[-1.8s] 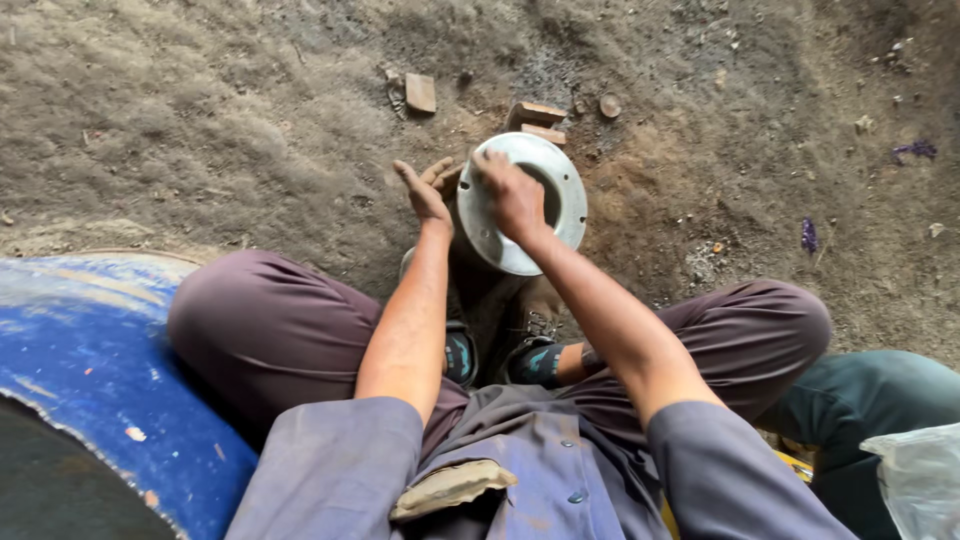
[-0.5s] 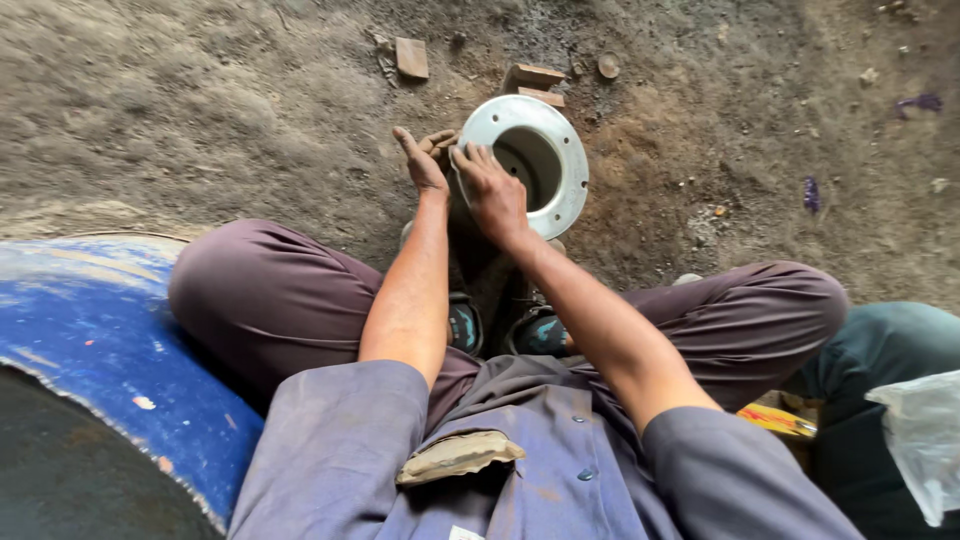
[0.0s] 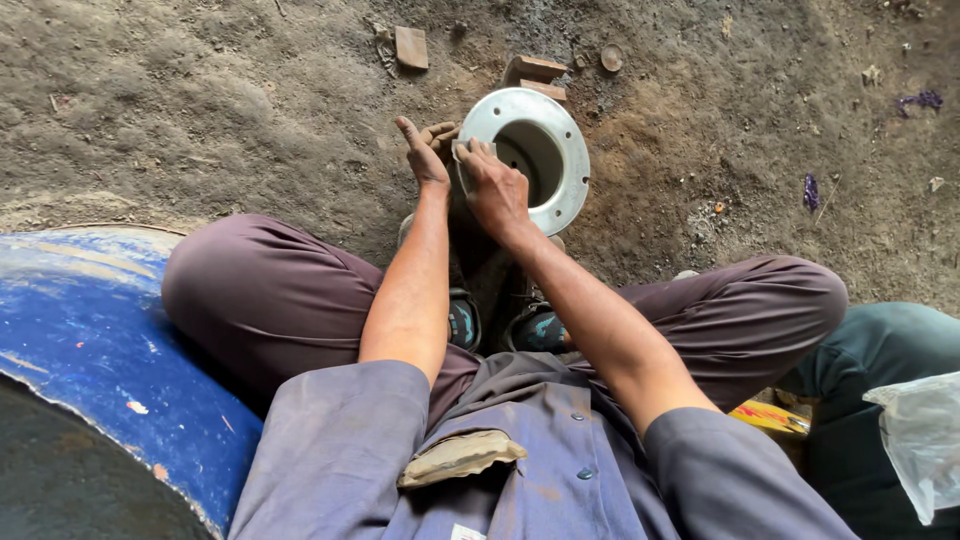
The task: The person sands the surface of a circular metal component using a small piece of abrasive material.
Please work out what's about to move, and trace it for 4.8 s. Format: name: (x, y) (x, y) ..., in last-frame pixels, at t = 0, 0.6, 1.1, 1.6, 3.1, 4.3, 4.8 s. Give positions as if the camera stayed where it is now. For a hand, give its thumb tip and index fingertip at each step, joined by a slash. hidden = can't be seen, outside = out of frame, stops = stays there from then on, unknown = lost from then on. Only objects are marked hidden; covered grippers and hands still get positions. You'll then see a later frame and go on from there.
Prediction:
small grey piece of sandpaper: (468, 156) (466, 159) (481, 205) (474, 186) (570, 229) (561, 199) (563, 177)
left hand: (397, 122)/(449, 125) (399, 123)/(449, 125) (397, 118)/(449, 123) (398, 120)/(446, 120) (452, 122)/(454, 131) (479, 144)/(451, 109) (490, 162)/(467, 105)
right hand: (468, 170)/(460, 147) (467, 178)/(458, 146) (495, 233)/(471, 199) (485, 206)/(463, 181) (567, 249)/(554, 219) (560, 198)/(556, 191) (552, 184)/(559, 163)

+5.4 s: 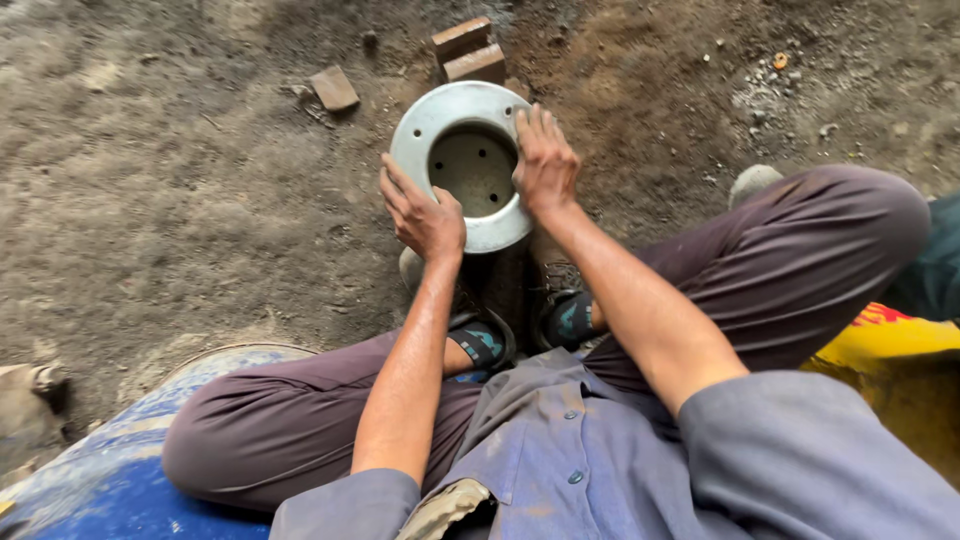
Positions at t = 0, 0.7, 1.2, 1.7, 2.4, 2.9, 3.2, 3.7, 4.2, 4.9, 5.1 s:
small grey piece of sandpaper: (526, 120) (496, 87) (497, 84) (515, 95) (479, 98) (494, 92) (407, 162) (394, 150) (393, 154) (439, 109) (504, 98)
left hand: (435, 190)/(380, 157) (440, 191)/(388, 153) (436, 191)/(384, 153) (438, 194)/(387, 158) (437, 193)/(383, 158) (438, 198)/(385, 169) (440, 186)/(383, 176) (432, 180)/(388, 176) (409, 188)/(396, 181) stops
right hand: (532, 144)/(524, 107) (502, 112)/(481, 75) (498, 103)/(483, 81) (517, 123)/(503, 89) (483, 124)/(473, 119) (498, 116)/(477, 85) (425, 179)/(398, 157) (419, 174)/(384, 155) (414, 184)/(381, 162) (458, 142)/(425, 117) (506, 118)/(478, 89)

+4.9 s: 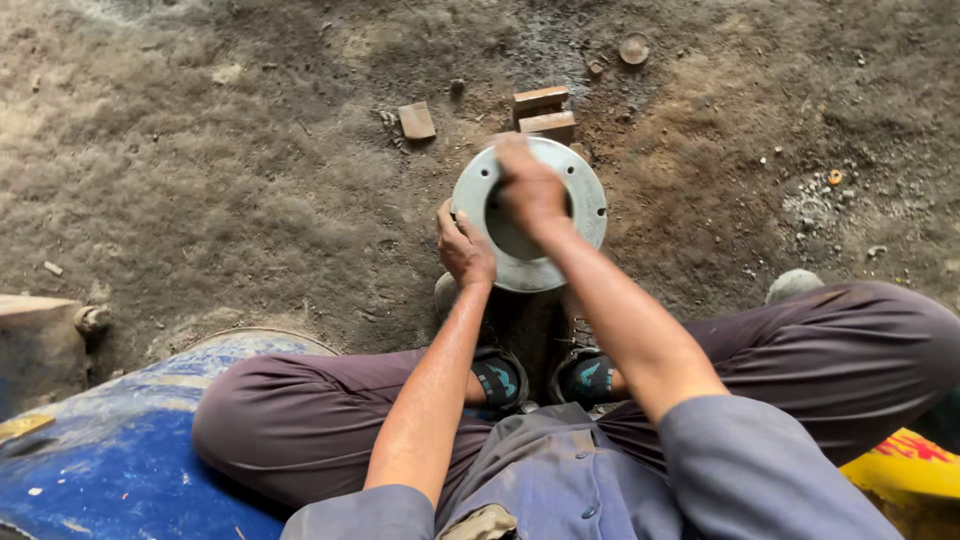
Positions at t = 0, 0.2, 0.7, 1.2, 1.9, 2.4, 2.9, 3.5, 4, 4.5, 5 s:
small grey piece of sandpaper: (509, 145) (568, 150) (541, 137) (543, 131) (520, 135) (481, 246) (472, 248) (478, 259) (460, 226) (466, 225) (533, 271)
left hand: (460, 210)/(453, 199) (463, 211)/(454, 199) (463, 209)/(458, 200) (458, 210)/(452, 196) (447, 207)/(454, 193) (406, 215)/(457, 188) (400, 212)/(455, 184) (403, 206)/(458, 185) (401, 203)/(464, 187) (412, 195)/(463, 181) (480, 202)/(447, 192)
right hand: (517, 179)/(494, 149) (565, 167)/(547, 136) (542, 162)/(522, 137) (541, 170)/(530, 163) (525, 170)/(503, 137) (500, 277)/(465, 255) (488, 274)/(451, 252) (493, 281)/(461, 267) (460, 247)/(441, 227) (472, 250)/(446, 227) (538, 298)/(520, 262)

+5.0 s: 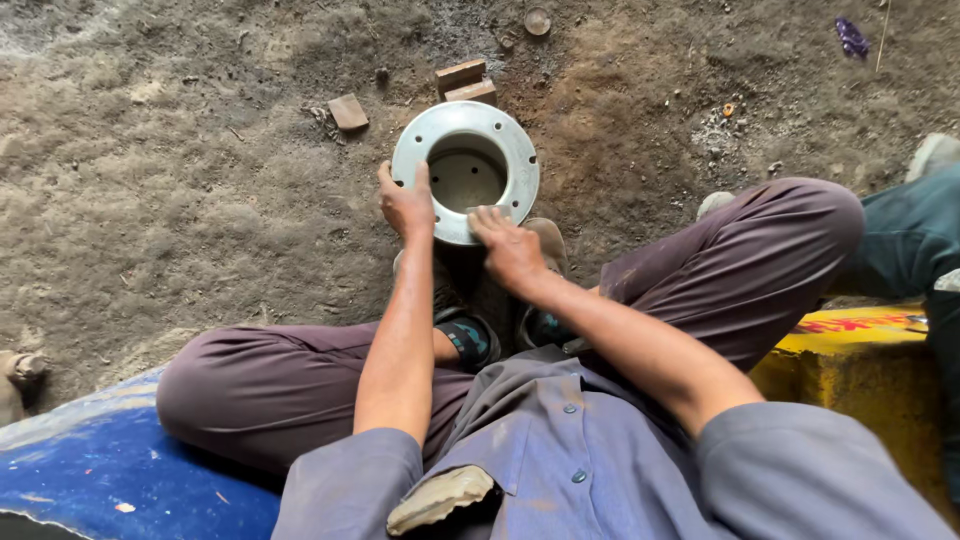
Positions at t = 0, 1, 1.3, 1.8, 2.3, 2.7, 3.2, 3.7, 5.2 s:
small grey piece of sandpaper: (486, 219) (531, 197) (541, 164) (538, 141) (512, 112) (434, 92) (480, 88) (444, 80) (443, 98)
left hand: (422, 165)/(390, 164) (425, 192)/(381, 154) (425, 190)/(384, 153) (430, 181)/(388, 143) (417, 179)/(373, 139) (415, 183)/(366, 151) (410, 179)/(362, 148) (409, 179)/(358, 151) (416, 185)/(367, 158)
right hand: (497, 244)/(472, 213) (522, 214)/(530, 187) (534, 165)/(535, 144) (535, 153)/(540, 121) (518, 127)/(510, 98) (444, 116)/(413, 93) (489, 104)/(468, 82) (459, 102)/(436, 84) (447, 111)/(434, 91)

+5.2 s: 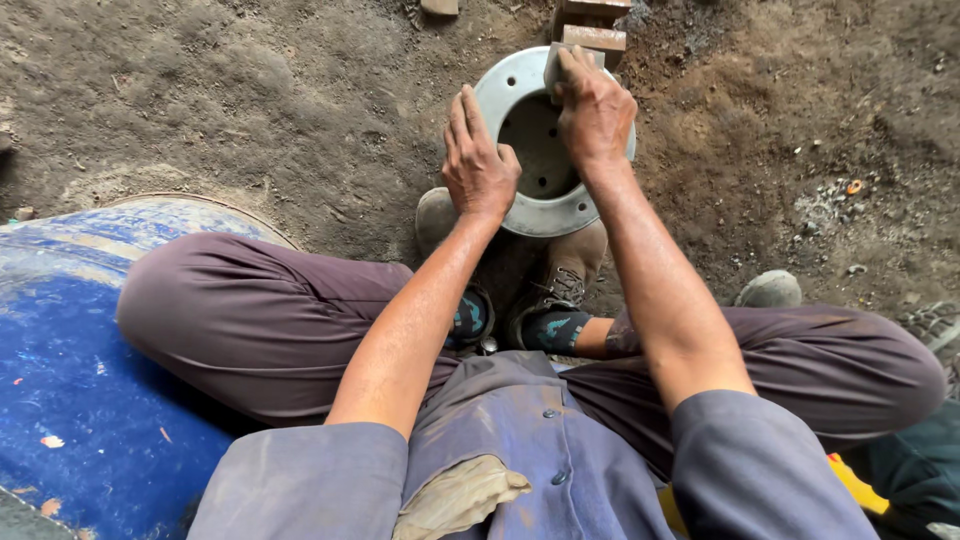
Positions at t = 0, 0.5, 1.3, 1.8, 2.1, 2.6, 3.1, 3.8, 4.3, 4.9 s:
small grey piece of sandpaper: (570, 66) (493, 76) (610, 57) (537, 53) (558, 42) (617, 62) (603, 41) (628, 87) (634, 80) hidden
left hand: (493, 146)/(459, 87) (499, 134)/(454, 84) (510, 140)/(474, 85) (514, 141)/(477, 86) (522, 137)/(486, 87) (517, 136)/(478, 83) (508, 134)/(469, 80) (506, 151)/(466, 101) (536, 147)/(501, 111) (555, 256)/(547, 226)
right hand: (565, 83)/(565, 52) (501, 115)/(474, 81) (606, 88)/(595, 62) (542, 82)/(536, 51) (554, 94)/(545, 49) (599, 84)/(607, 55) (591, 67)/(590, 34) (619, 95)/(625, 74) (614, 113)/(638, 109) (583, 245)/(592, 238)

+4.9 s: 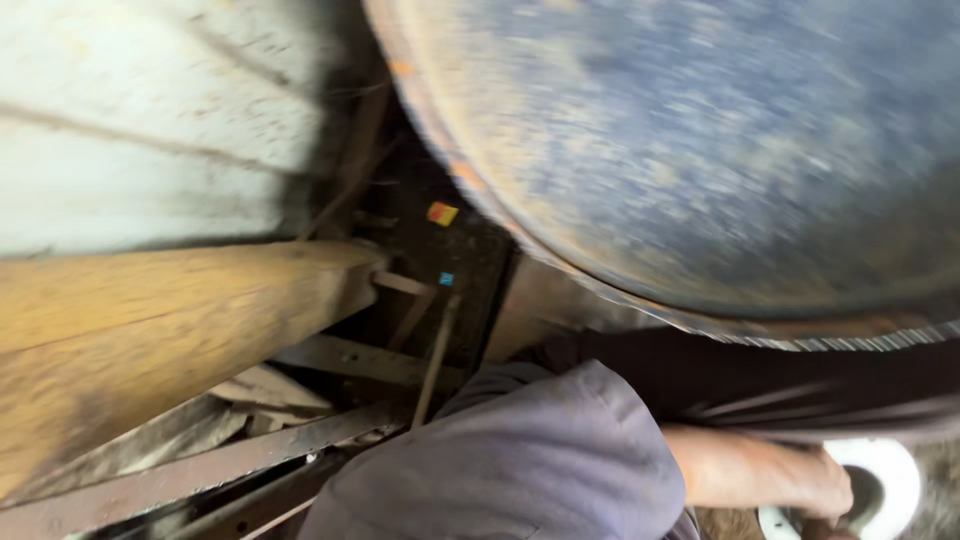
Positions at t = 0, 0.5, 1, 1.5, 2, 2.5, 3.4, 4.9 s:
small grey piece of sandpaper: hidden hidden (910, 432) outside outside outside outside outside
left hand: (857, 429)/(894, 408) (788, 392)/(804, 373) (916, 348)/outside outside outside outside outside outside
right hand: (832, 449)/(846, 459) (743, 470)/(757, 481) (898, 420)/(890, 433) outside outside outside outside outside

